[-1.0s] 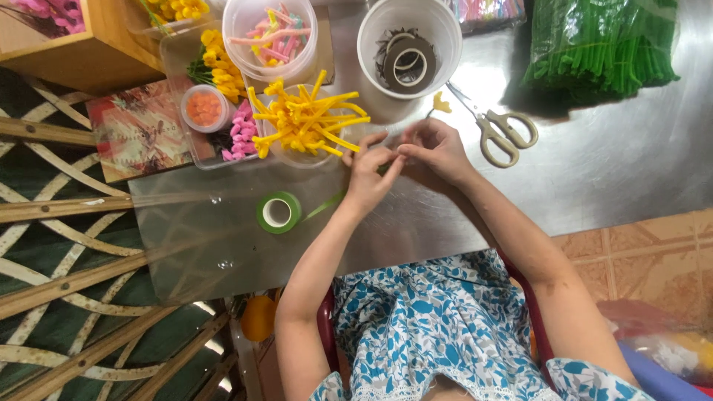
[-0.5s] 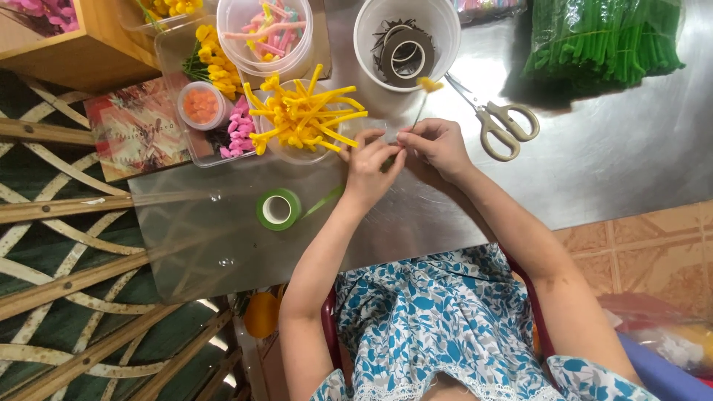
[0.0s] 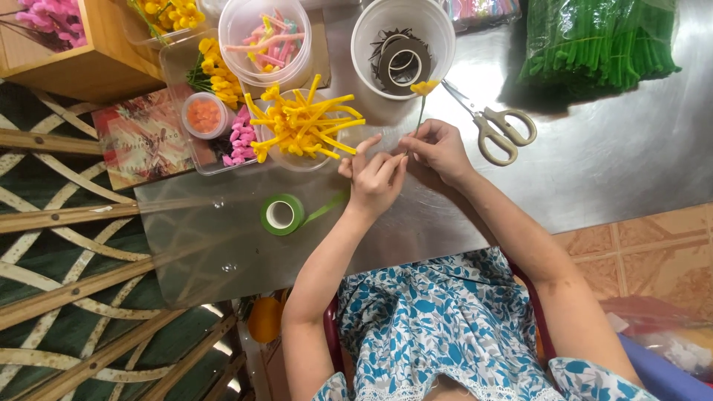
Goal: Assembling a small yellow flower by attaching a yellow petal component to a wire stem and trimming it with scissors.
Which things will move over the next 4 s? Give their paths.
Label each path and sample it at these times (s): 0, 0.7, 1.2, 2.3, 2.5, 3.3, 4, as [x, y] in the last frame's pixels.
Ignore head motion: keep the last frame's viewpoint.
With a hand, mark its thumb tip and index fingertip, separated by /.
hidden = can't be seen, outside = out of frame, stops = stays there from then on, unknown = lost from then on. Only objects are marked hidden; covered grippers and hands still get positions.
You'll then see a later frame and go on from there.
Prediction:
small yellow flower on wire stem: [422, 106] [427, 107] [415, 122] [417, 131] [417, 131] [426, 134] [432, 147]
scissors with beige handles: [490, 124] [490, 124] [488, 117] [451, 210] [444, 204] [427, 196] [489, 187]
left hand: [403, 155]/[403, 157] [405, 159]/[403, 158] [399, 159]/[395, 161] [383, 158]/[367, 124] [385, 159]/[363, 125] [388, 159]/[378, 129] [406, 160]/[399, 160]
right hand: [399, 138]/[411, 138] [397, 138]/[406, 143] [472, 139]/[473, 134] [437, 223]/[447, 238] [432, 206]/[434, 230] [413, 205]/[440, 224] [492, 214]/[515, 191]

